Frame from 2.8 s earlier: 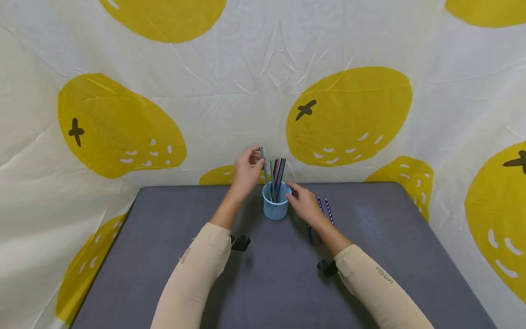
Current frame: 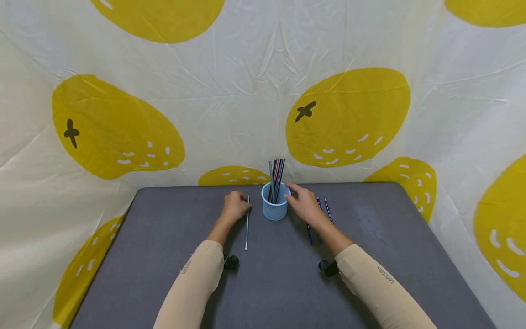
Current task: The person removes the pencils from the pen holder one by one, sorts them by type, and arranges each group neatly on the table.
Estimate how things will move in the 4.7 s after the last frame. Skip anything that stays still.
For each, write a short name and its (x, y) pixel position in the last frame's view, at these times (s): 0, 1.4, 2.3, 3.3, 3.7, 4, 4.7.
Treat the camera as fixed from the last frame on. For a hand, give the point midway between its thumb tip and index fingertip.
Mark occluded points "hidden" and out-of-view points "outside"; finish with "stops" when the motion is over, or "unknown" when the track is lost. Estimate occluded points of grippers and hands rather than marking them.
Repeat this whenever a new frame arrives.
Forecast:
teal pencil: (271, 182) (271, 182) (271, 182) (272, 185) (270, 183) (267, 176) (243, 177)
left hand: (254, 203) (254, 206) (263, 178) (277, 172) (275, 167) (270, 156) (248, 152)

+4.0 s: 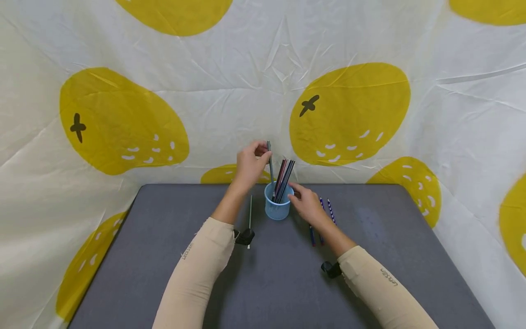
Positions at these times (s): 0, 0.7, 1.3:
teal pencil: (271, 170) (248, 171) (230, 200)
left hand: (274, 150) (253, 146) (238, 176)

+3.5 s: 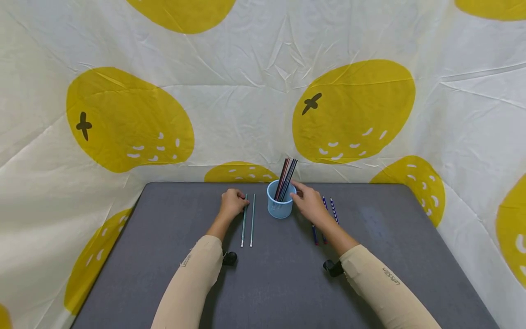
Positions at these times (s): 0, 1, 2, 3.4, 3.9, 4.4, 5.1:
black pencil: hidden (281, 180) (281, 180) (279, 172) (271, 158) (246, 172) (235, 204)
left hand: (252, 202) (251, 189) (287, 170) (287, 156) (276, 139) (253, 151) (243, 186)

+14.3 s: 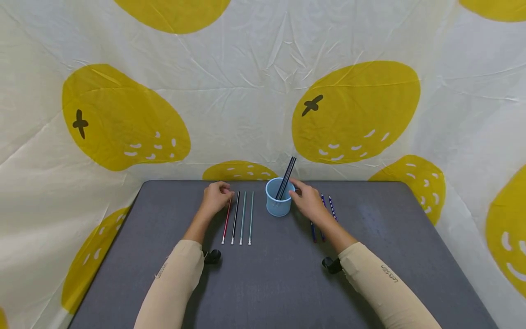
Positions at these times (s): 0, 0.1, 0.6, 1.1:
left hand: (237, 191) (240, 187) (265, 171) (288, 165)

